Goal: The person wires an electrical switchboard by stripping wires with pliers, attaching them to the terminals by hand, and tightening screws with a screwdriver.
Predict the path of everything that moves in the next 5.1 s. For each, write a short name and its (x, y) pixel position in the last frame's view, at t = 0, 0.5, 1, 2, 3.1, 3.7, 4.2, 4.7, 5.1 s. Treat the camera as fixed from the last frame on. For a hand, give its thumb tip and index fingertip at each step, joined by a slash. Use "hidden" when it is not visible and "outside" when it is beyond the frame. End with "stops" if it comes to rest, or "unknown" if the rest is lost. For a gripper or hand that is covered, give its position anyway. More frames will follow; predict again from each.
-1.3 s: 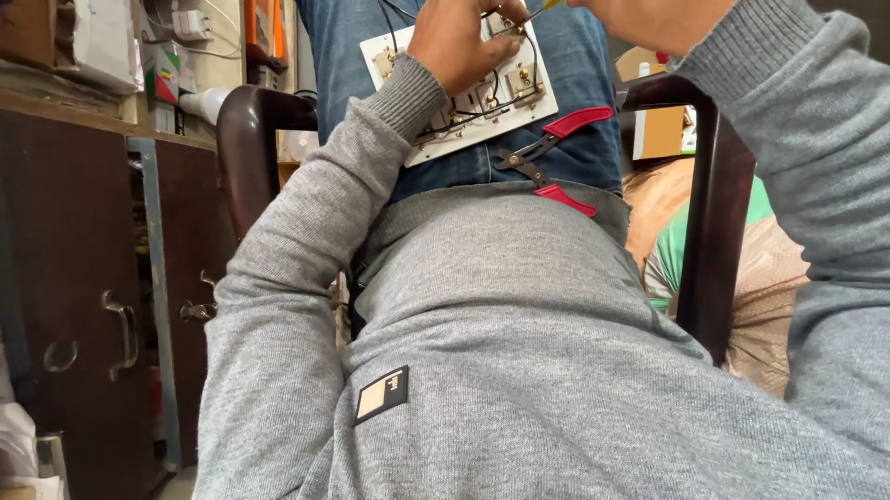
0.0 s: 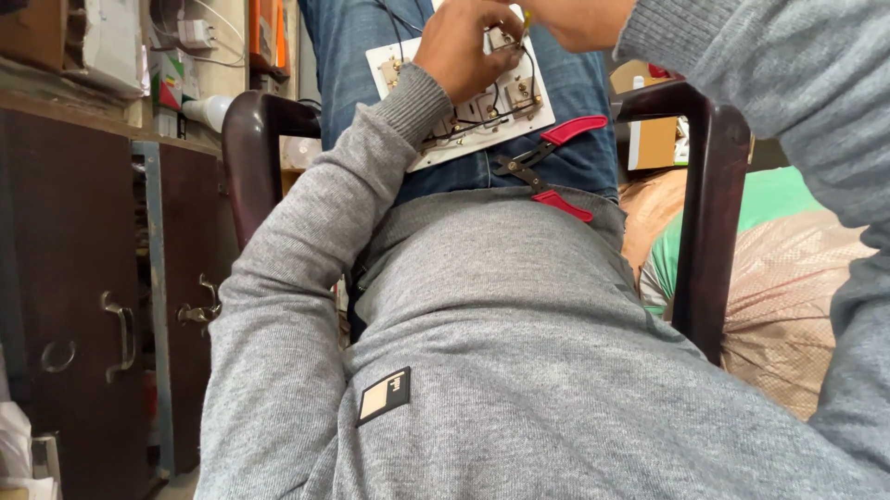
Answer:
white switchboard with attached wires: (459, 92) (463, 88) (463, 88) (427, 93) (439, 56) (499, 54) (157, 31) (79, 38) (337, 91)
yellow screwdriver: hidden hidden hidden (562, 107) (571, 86) (603, 105) (622, 116) (576, 109) (536, 102)
left hand: (518, 51)/(514, 26) (316, 16)/(320, 17) (416, 37)/(392, 5) (308, 100)/(282, 80) (413, 78)/(424, 104) (466, 116)/(462, 71) (145, 52)/(169, 40) outside (333, 144)/(342, 134)

